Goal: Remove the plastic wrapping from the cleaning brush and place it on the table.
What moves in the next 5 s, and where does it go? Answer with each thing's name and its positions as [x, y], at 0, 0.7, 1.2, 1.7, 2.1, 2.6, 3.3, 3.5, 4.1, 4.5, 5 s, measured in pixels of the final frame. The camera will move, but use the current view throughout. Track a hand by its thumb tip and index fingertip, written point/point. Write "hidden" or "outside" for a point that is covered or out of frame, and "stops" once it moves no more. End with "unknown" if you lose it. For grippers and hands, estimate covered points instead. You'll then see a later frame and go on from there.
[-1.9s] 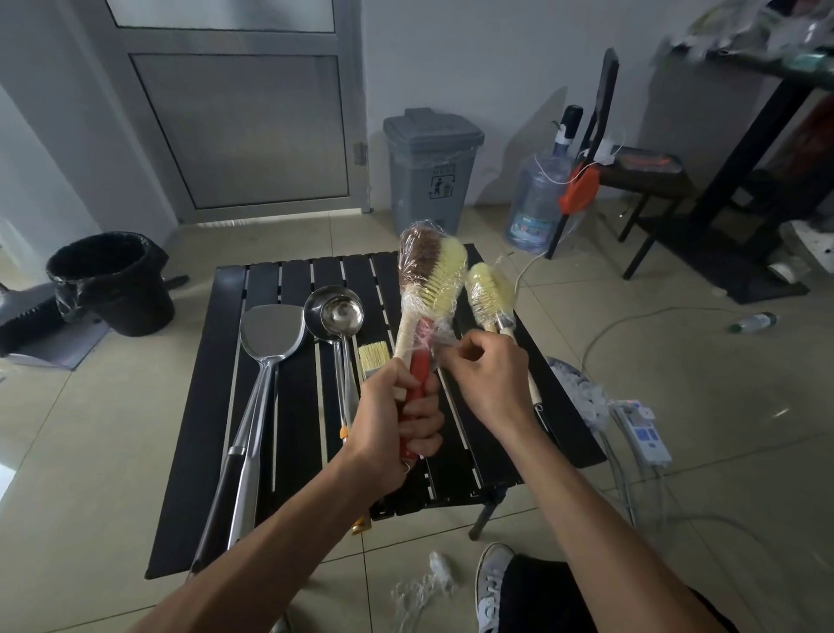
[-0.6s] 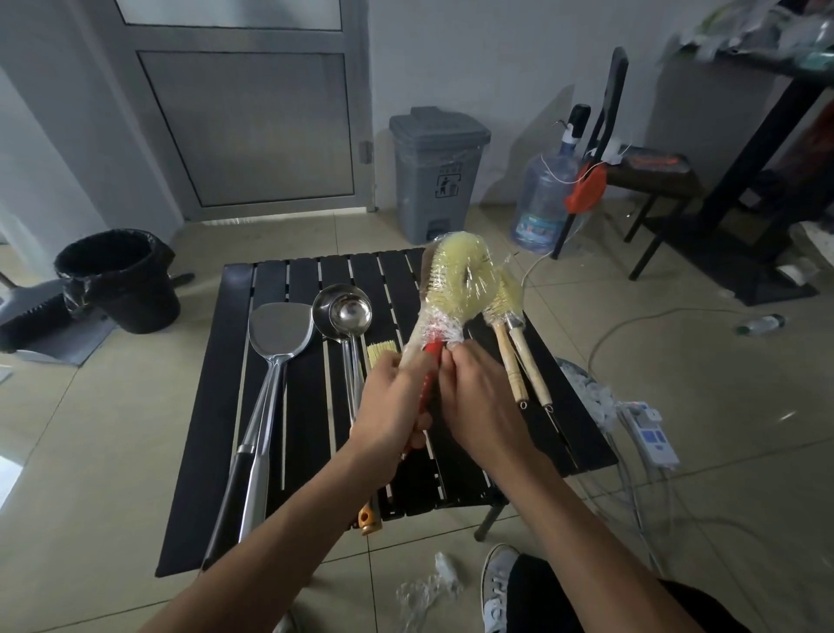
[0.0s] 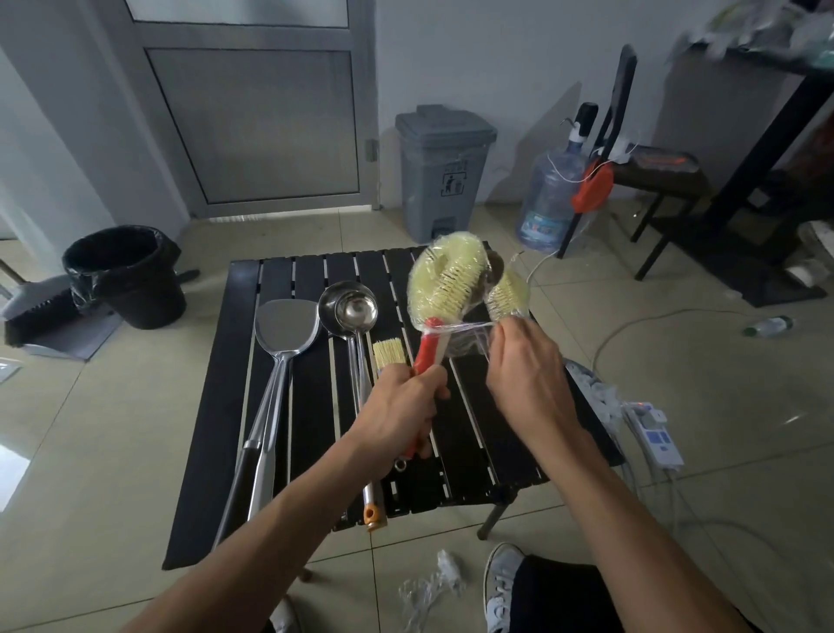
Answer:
yellow loop brush with red handle: [431, 329] [410, 320] [436, 344] [437, 347] [443, 350] [438, 345] [420, 355] [433, 354] [417, 346] [426, 352] [427, 342]
brown bristle brush with wooden handle: [444, 337] [431, 318] hidden hidden hidden hidden [465, 311] [489, 304] [451, 321] [453, 337] [453, 330]
clear plastic wrap: [451, 305] [423, 300] [448, 316] [449, 319] [455, 322] [450, 319] [430, 329] [446, 328] [429, 328] [439, 337] [438, 338]
left hand: [443, 384]/[440, 398] [430, 373]/[426, 380] [450, 399]/[446, 410] [450, 403]/[443, 414] [451, 410]/[446, 417] [446, 402]/[439, 406] [431, 392]/[431, 406] [439, 408]/[434, 408] [442, 406]/[437, 410] [447, 377]/[457, 400] [454, 363]/[458, 410]
right hand: [496, 329]/[493, 332] [466, 353]/[459, 365] [444, 354]/[456, 377] [444, 365]/[449, 371] [455, 373]/[471, 378] [461, 360]/[465, 360] [429, 374]/[447, 400] [434, 357]/[470, 390] [441, 363]/[452, 370] [449, 364]/[442, 380] [442, 352]/[428, 364]

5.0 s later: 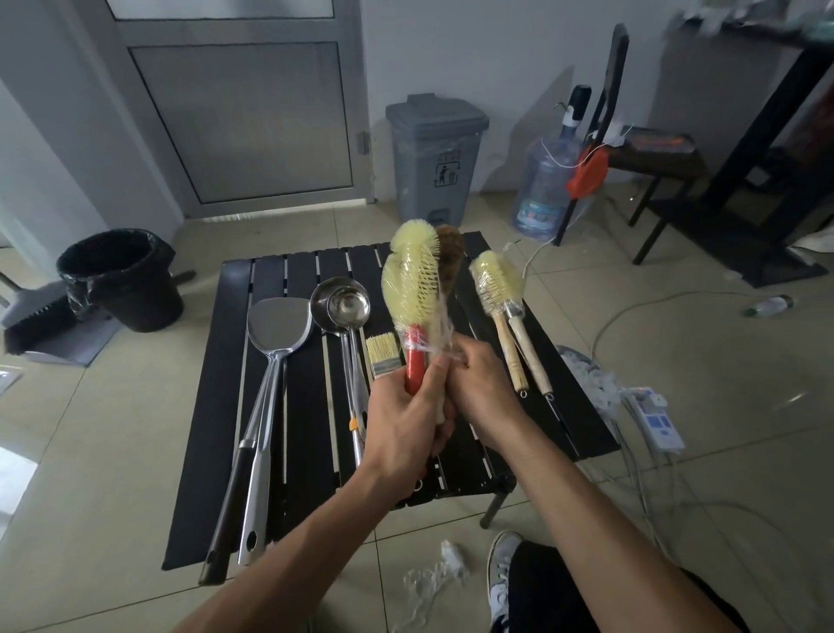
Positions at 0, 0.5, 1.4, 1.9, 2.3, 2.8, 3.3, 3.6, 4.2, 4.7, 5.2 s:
yellow loop brush with red handle: [416, 337] [407, 333] [418, 335] [427, 336] [415, 339] [433, 339] [411, 326] [411, 321] [428, 330] [418, 334] [424, 329]
brown bristle brush with wooden handle: [440, 324] [435, 313] [442, 315] [456, 308] [448, 312] [440, 318] [432, 323] [434, 320] [441, 358] [429, 357] [442, 333]
clear plastic wrap: [427, 332] [426, 326] [431, 336] [433, 331] [418, 342] [430, 349] [408, 334] [409, 338] [418, 344] [412, 351] [410, 342]
left hand: [442, 356]/[448, 403] [433, 351]/[441, 381] [442, 366]/[439, 396] [442, 375]/[441, 397] [438, 380]/[439, 397] [443, 382]/[443, 406] [426, 345]/[433, 377] [415, 336]/[431, 362] [424, 341]/[431, 377] [405, 349]/[423, 382] [408, 343]/[422, 374]
right hand: [433, 345]/[419, 358] [439, 347]/[443, 330] [443, 351]/[440, 350] [422, 336]/[440, 374] [426, 355]/[442, 379] [434, 338]/[434, 334] [442, 338]/[439, 326] [445, 366]/[432, 378] [439, 338]/[422, 356] [427, 346]/[413, 355] [428, 346]/[411, 342]

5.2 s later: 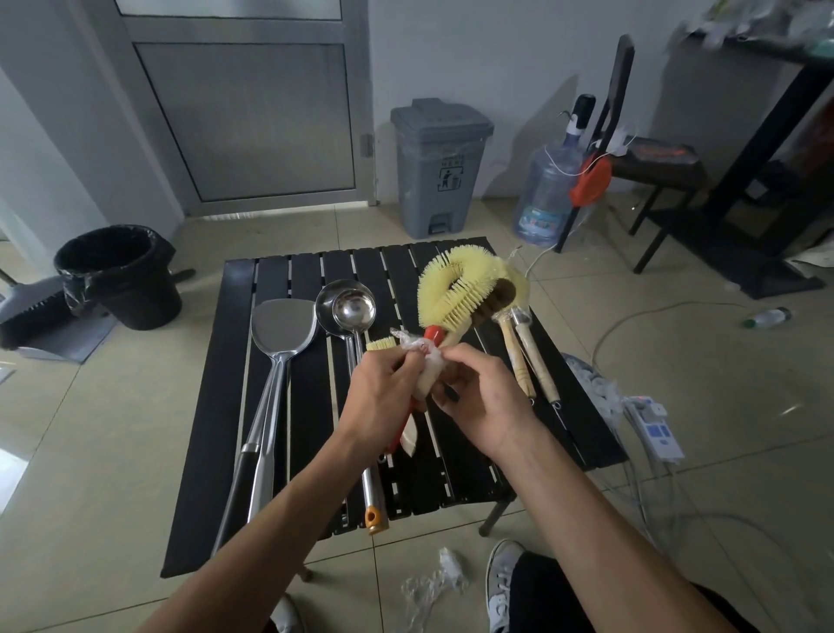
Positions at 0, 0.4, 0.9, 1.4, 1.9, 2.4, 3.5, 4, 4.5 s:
yellow loop brush with red handle: [434, 334] [429, 334] [434, 336] [429, 341] [391, 324] [397, 329] [417, 303] [423, 308] [440, 310]
brown bristle brush with wooden handle: [452, 339] [458, 328] [474, 330] [534, 312] [476, 337] [443, 352] [469, 395] stops
clear plastic wrap: [420, 347] [420, 349] [425, 351] [425, 361] [392, 338] [396, 341] [412, 323] [414, 329] [420, 329]
left hand: [418, 348]/[431, 381] [419, 353]/[428, 382] [414, 349]/[425, 365] [401, 358]/[419, 374] [374, 343]/[397, 357] [384, 347]/[403, 364] [408, 342]/[423, 344] [398, 328]/[410, 350] [421, 339]/[419, 344]
right hand: [438, 352]/[420, 348] [442, 340]/[429, 340] [468, 332]/[459, 332] [527, 306]/[518, 307] [469, 336]/[476, 345] [441, 345]/[451, 352] [426, 331]/[416, 351] [412, 348]/[407, 369] [447, 316]/[442, 337]

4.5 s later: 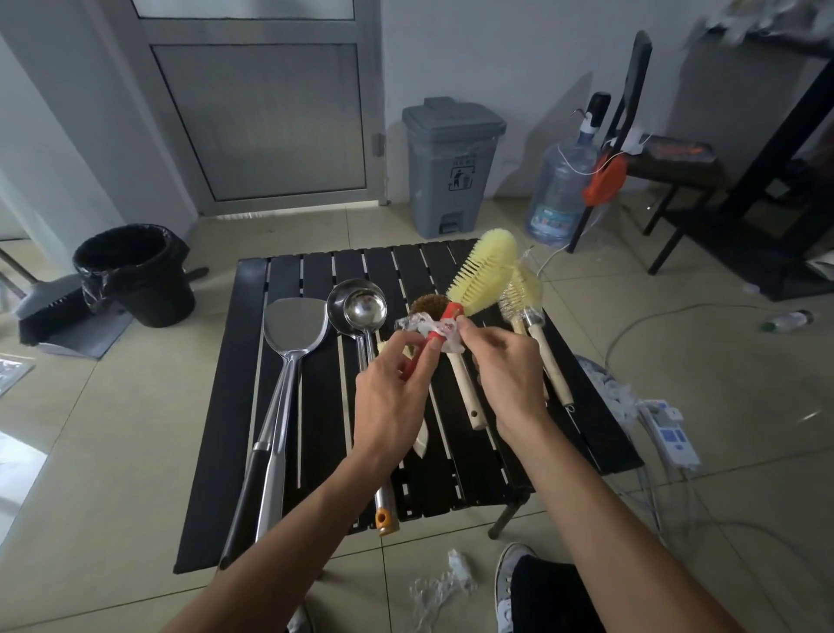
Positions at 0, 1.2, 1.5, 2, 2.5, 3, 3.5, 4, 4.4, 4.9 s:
yellow loop brush with red handle: [452, 311] [517, 320] [454, 343] stops
clear plastic wrap: [433, 329] [429, 401] [396, 355] [402, 341] [518, 327] [611, 385] [617, 396] stops
wrapped pair of yellow brushes with wooden handles: [528, 318] [528, 318] [528, 318] [528, 318] [528, 318] [528, 318] [528, 318] [641, 296] [600, 291] [538, 317]
left hand: [433, 339]/[431, 345] [418, 391]/[422, 390] [384, 349]/[386, 356] [392, 336]/[394, 340] [473, 349]/[471, 339] [504, 364]/[512, 353] [489, 368]/[498, 359] [488, 373]/[499, 368] [485, 380]/[499, 376] [487, 357]/[487, 367]
right hand: [460, 316]/[454, 337] [507, 318]/[514, 334] [446, 346]/[466, 350] [449, 336]/[471, 350] [523, 334]/[517, 326] [624, 388]/[624, 390] [656, 392]/[651, 398] [535, 350]/[558, 357] [519, 360]/[537, 366] [469, 382]/[455, 366]

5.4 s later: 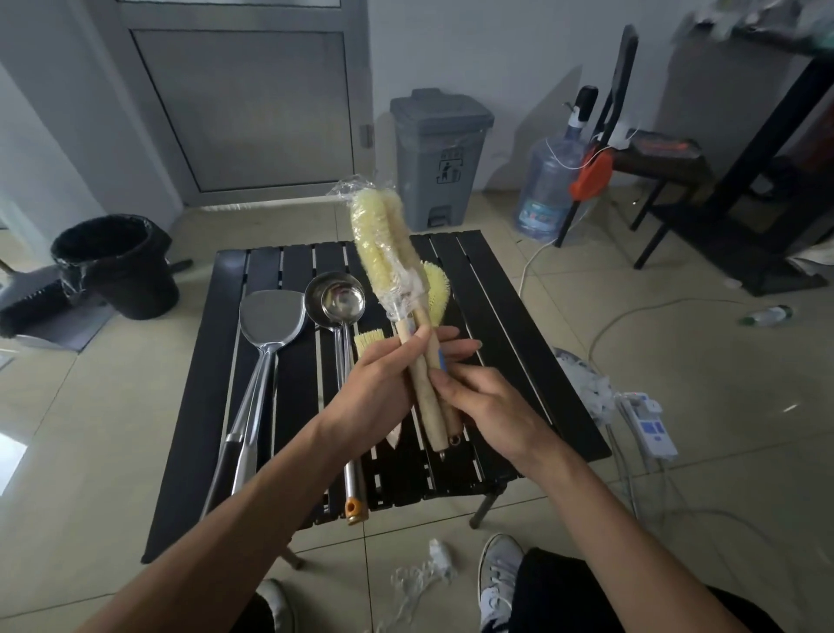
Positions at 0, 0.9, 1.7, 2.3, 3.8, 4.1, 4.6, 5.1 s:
wrapped pair of yellow brushes with wooden handles: [407, 308] [416, 299] [435, 317] [427, 321] [414, 318] [412, 320] [404, 317] [418, 320]
left hand: [424, 332]/[455, 338] [420, 343]/[441, 344] [440, 361]/[440, 349] [431, 358]/[422, 354] [419, 348]/[426, 364] [413, 342]/[419, 364] [406, 342]/[412, 362] [424, 346]/[429, 367]
right hand: [434, 365]/[407, 370] [454, 340]/[438, 368] [447, 313]/[463, 306] [455, 324]/[458, 316] [445, 329]/[451, 313] [445, 325]/[445, 318] [453, 326]/[450, 343] [459, 335]/[458, 322]

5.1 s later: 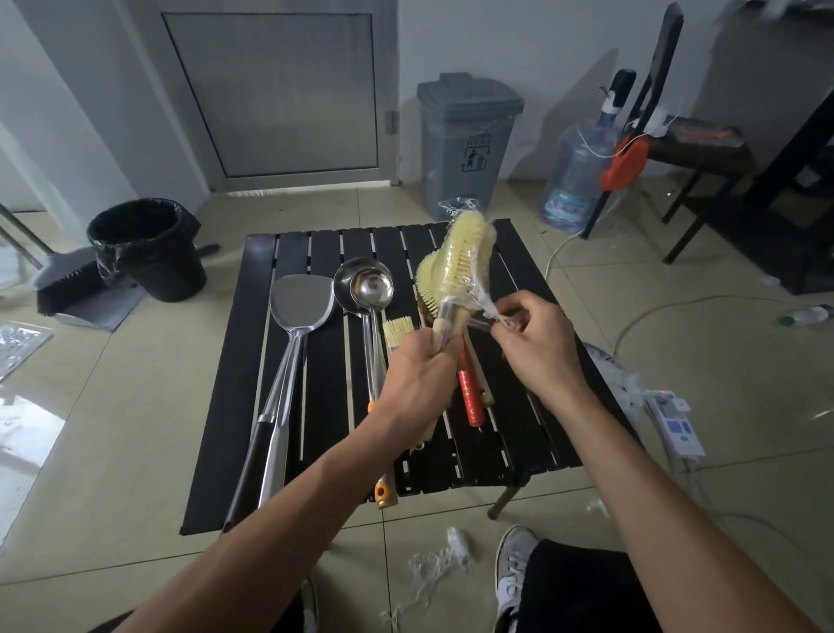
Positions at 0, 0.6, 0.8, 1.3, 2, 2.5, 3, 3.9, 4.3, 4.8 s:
wrapped pair of yellow brushes with wooden handles: [451, 308] [447, 306] [449, 308] [436, 306] [443, 311] [447, 312] [446, 314] [466, 330] [488, 337] [483, 340]
left hand: [457, 334]/[460, 355] [454, 336]/[460, 349] [454, 338]/[462, 355] [443, 331]/[449, 351] [446, 336]/[449, 358] [454, 324]/[455, 363] [455, 327]/[456, 364] [460, 354]/[450, 375] [476, 366]/[468, 387] [487, 357]/[474, 394]
right hand: [491, 324]/[490, 311] [518, 297]/[509, 295] [505, 307]/[489, 288] [484, 311]/[473, 300] [468, 313]/[486, 323] [466, 313]/[473, 340] [472, 324]/[480, 359] [515, 290]/[525, 297] [557, 266]/[570, 279] [545, 261]/[568, 263]

